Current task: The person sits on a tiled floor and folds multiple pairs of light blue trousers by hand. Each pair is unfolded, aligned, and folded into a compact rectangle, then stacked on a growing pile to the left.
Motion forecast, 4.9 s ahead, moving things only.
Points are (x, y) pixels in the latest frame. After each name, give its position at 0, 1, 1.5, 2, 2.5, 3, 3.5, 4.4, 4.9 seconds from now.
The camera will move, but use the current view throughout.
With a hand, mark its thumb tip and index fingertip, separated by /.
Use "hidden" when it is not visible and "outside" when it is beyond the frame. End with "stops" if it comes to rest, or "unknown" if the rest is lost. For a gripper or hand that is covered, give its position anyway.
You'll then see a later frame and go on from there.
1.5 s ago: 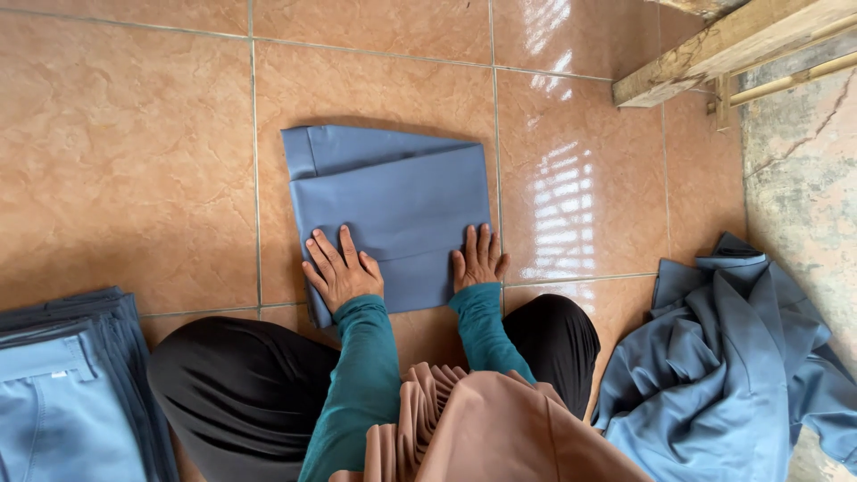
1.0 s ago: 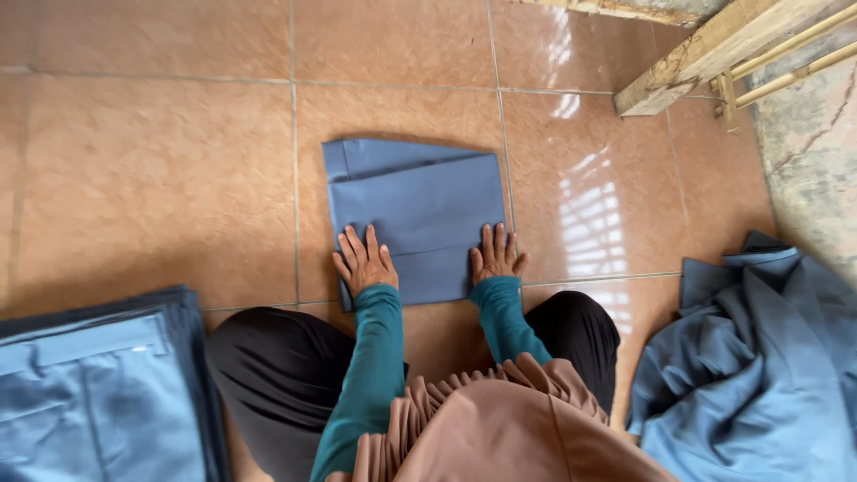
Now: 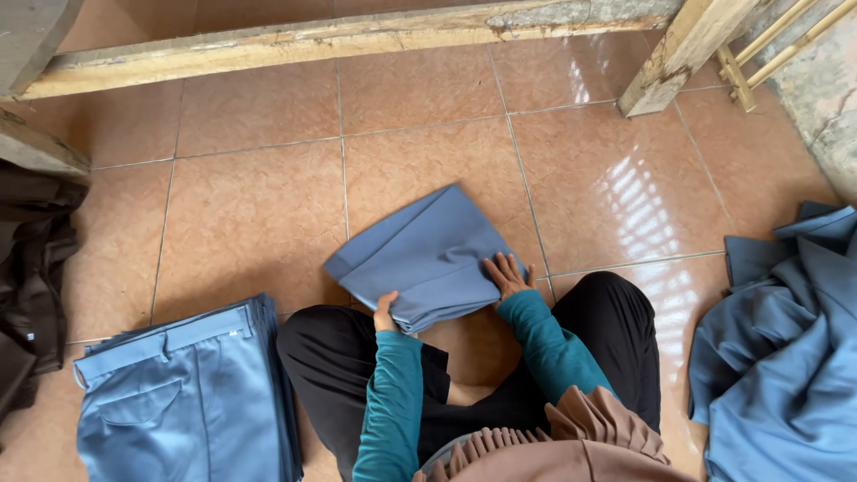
light blue trousers: (428, 261) (448, 226) (449, 255) (452, 243) (454, 245) (456, 247) (454, 242) (465, 256) (468, 250)
left hand: (396, 282)/(396, 286) (423, 247)/(414, 262) (421, 299)/(375, 277) (469, 276)/(460, 253) (437, 255)/(413, 229) (427, 254)/(417, 243) (473, 246)/(469, 220) (420, 257)/(385, 258) (421, 253)/(406, 257)
right hand: (496, 298)/(483, 260) (487, 280)/(491, 281) (523, 293)/(533, 266) (478, 269)/(487, 247) (479, 269)/(488, 248) (481, 270)/(490, 249) (472, 237)/(480, 214) (508, 239)/(519, 215) (508, 243)/(527, 239)

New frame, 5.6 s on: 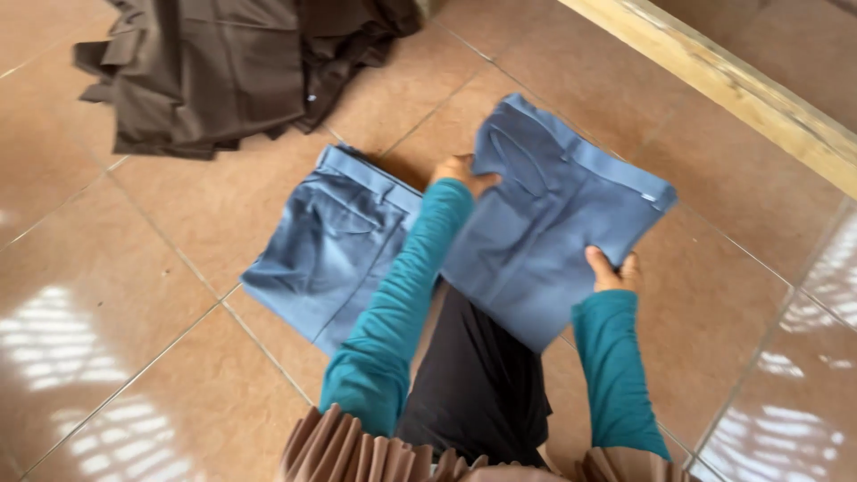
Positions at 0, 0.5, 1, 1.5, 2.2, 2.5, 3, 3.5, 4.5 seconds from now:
light blue trousers: (552, 221) (364, 259) (359, 259) (357, 256) (343, 243) (346, 244) (347, 248) (372, 240) (372, 240)
left hand: (497, 179)/(473, 163) (315, 237)/(293, 237) (315, 240)/(288, 230) (319, 244)/(287, 230) (405, 245)/(387, 222) (406, 246)/(388, 224) (408, 247)/(390, 226) (438, 256)/(420, 230) (635, 350)/(643, 320)
right hand: (586, 246)/(609, 247) (408, 279)/(428, 272) (393, 297)/(409, 291) (415, 284)/(433, 270) (407, 236)/(408, 211) (408, 238)/(408, 212) (409, 239)/(411, 214) (440, 246)/(447, 218) (639, 346)/(665, 336)

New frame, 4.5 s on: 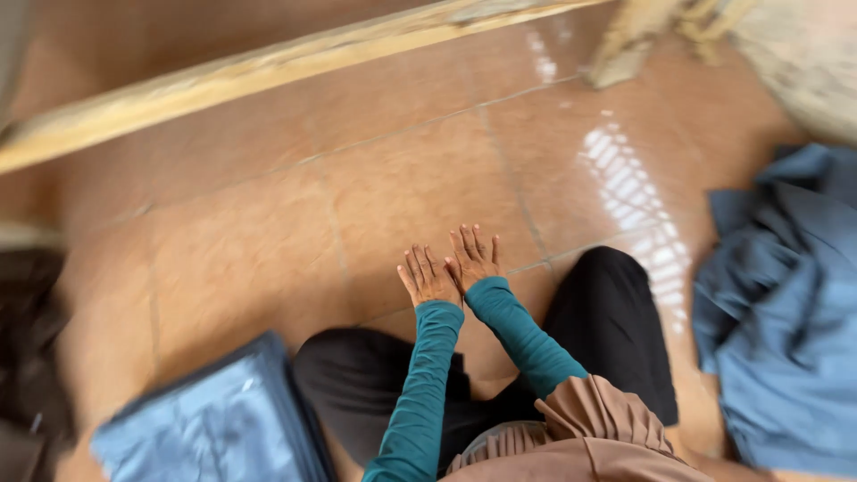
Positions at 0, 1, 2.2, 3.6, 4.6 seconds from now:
light blue trousers: (790, 355) (790, 355) outside (816, 290) (772, 288)
left hand: (444, 266)/(426, 244) (748, 370)/(774, 348) (751, 306)/(751, 299) (727, 257)/(729, 236) (682, 244)/(691, 231)
right hand: (445, 258)/(450, 232) (812, 391)/(844, 391) outside (784, 299)/(783, 287) (786, 284)/(790, 279)

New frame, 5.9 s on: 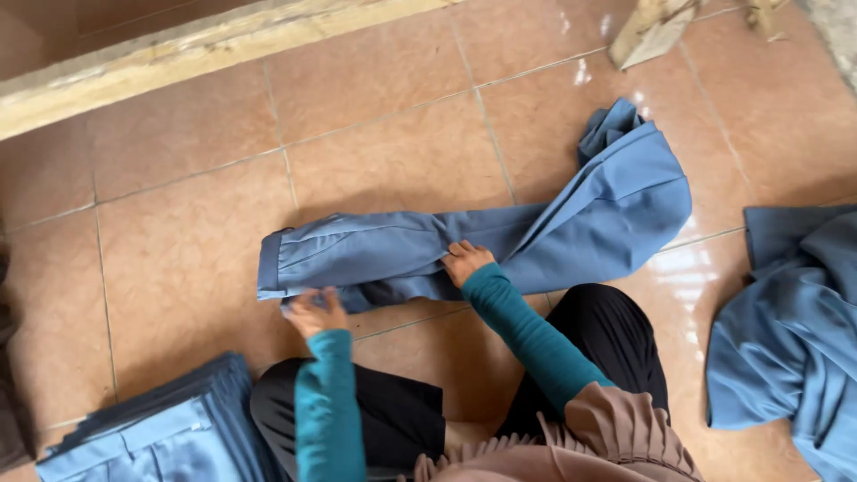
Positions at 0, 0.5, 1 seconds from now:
light blue trousers: (482, 244) (470, 257) (427, 214)
left hand: (330, 289)/(313, 292) (404, 243)/(411, 263) (265, 181)/(300, 184)
right hand: (444, 261)/(449, 262) (467, 266)/(476, 271) (568, 192)/(569, 201)

